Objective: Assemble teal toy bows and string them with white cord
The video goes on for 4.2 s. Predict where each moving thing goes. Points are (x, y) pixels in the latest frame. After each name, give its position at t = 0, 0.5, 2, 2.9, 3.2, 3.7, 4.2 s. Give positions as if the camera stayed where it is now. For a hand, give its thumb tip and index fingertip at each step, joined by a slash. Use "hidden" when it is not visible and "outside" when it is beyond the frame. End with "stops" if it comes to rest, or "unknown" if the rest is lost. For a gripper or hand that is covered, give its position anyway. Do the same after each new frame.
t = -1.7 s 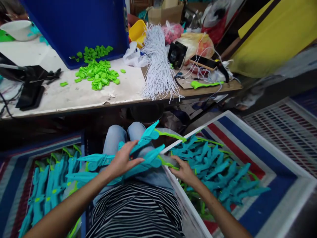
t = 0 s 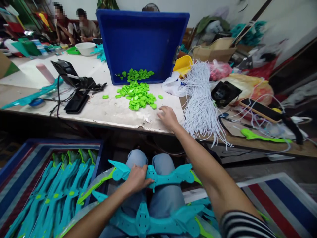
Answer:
teal toy bow with green tips: (151, 177) (154, 173) (158, 174) (158, 170) (156, 168) stops
small green plastic cap: hidden (155, 150) (156, 168) hidden hidden hidden hidden
small green plastic cap: hidden hidden (154, 103) (158, 143) (157, 169) (156, 170) (157, 165)
left hand: (152, 179)/(148, 170) (154, 168)/(152, 167) (154, 183)/(159, 167) (161, 162)/(153, 165) (161, 159)/(154, 167) (159, 169)/(154, 167) (154, 175)/(162, 171)
right hand: (158, 115)/(158, 111) (155, 150)/(153, 146) (154, 106)/(153, 103) (159, 146)/(155, 142) (160, 175)/(154, 171) (155, 173)/(157, 158) (145, 115)/(142, 114)

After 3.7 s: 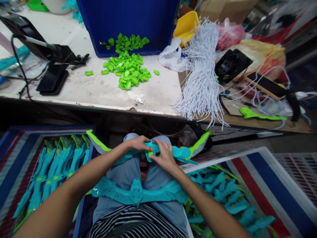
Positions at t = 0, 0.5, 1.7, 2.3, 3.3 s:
teal toy bow with green tips: (137, 192) (137, 192) (143, 189) (143, 188) (147, 185)
small green plastic cap: hidden hidden (147, 173) (143, 188) hidden
left hand: (154, 152)/(149, 149) (148, 157)/(157, 152) (149, 178)/(147, 179) (147, 187)/(146, 182) (145, 186)/(154, 172)
right hand: (150, 155)/(152, 141) (137, 95)/(135, 94) (148, 173)/(145, 168) (143, 191)/(143, 185) (138, 81)/(138, 82)

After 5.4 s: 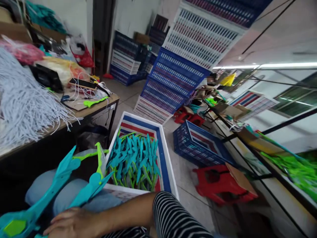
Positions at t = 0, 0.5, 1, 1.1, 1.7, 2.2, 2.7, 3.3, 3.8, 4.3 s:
white cord: hidden hidden hidden hidden hidden (61, 105) (86, 124) (102, 137) (104, 143) (111, 147)
white cord: hidden hidden hidden hidden hidden (60, 104) (84, 122) (98, 134) stops

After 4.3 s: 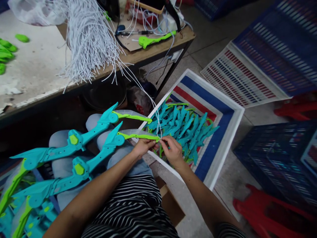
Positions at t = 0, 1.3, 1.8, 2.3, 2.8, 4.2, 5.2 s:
teal toy bow with green tips: (74, 142) (74, 142) (74, 142) (74, 142) (75, 139) (73, 138) (60, 143)
teal toy bow with green tips: (80, 172) (81, 173) (86, 184) (80, 183) stops
white cord: (157, 116) (116, 175) (64, 219) stops
white cord: (148, 97) (137, 108) (148, 88) (147, 96) (147, 97) (69, 149) (28, 173)
left hand: (159, 141)/(158, 144) (65, 198)/(68, 188) (103, 172)/(107, 166) (142, 126)/(142, 127) (150, 124)/(150, 126) outside/(27, 190) outside
right hand: (162, 141)/(160, 141) (163, 134)/(164, 136) (163, 120)/(163, 121) (151, 117)/(152, 120) (149, 119)/(150, 122) (63, 152)/(51, 149) (64, 144)/(61, 142)

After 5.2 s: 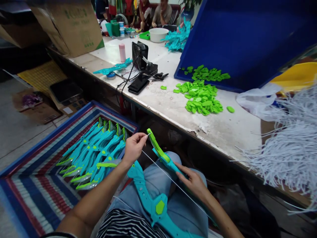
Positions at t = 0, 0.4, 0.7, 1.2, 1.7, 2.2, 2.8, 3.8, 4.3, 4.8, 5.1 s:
teal toy bow with green tips: (188, 178) (187, 180) (180, 180) (176, 181) (183, 189) (190, 192) stops
teal toy bow with green tips: (158, 209) (158, 209) (158, 209) (158, 209) (158, 209) (158, 209) (158, 209) (148, 200) (160, 218) stops
white cord: (121, 200) (121, 200) (121, 200) (121, 200) (121, 200) (121, 200) (121, 200) (125, 217) (112, 209) (117, 203) (119, 202)
white cord: (173, 182) (169, 176) (164, 177) (160, 170) (175, 190) (185, 202) (188, 210) (159, 200) stops
left hand: (148, 135)/(147, 138) (151, 134)/(148, 133) (147, 139)/(145, 137) (144, 143)/(149, 143) (136, 134)/(137, 134) (144, 132)/(142, 134) (143, 141)/(144, 142) (113, 184)/(116, 183) (108, 162)/(110, 163) (110, 157)/(113, 160) (112, 156)/(113, 153)
right hand: (177, 171)/(172, 163) (174, 168)/(171, 158) (150, 137)/(150, 137) (163, 116)/(164, 121) (140, 138)/(139, 140) (144, 135)/(140, 130) (146, 139)/(143, 142) (114, 171)/(114, 161) (122, 174)/(123, 164) stops

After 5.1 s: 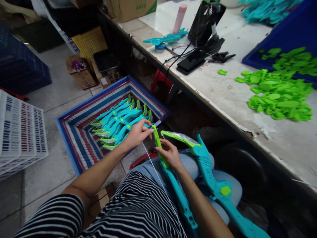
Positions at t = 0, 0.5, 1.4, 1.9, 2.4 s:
teal toy bow with green tips: (182, 198) (182, 202) (178, 165) (179, 163) (178, 182)
white cord: (155, 169) (157, 175) (172, 192) (169, 184) (169, 183)
left hand: (154, 130)/(154, 127) (158, 130)/(155, 127) (156, 122)/(155, 121) (162, 125)/(158, 128) (159, 125)/(157, 126)
right hand: (155, 148)/(156, 140) (158, 128)/(157, 127) (157, 130)/(154, 131) (162, 127)/(156, 125) (159, 126)/(155, 124)

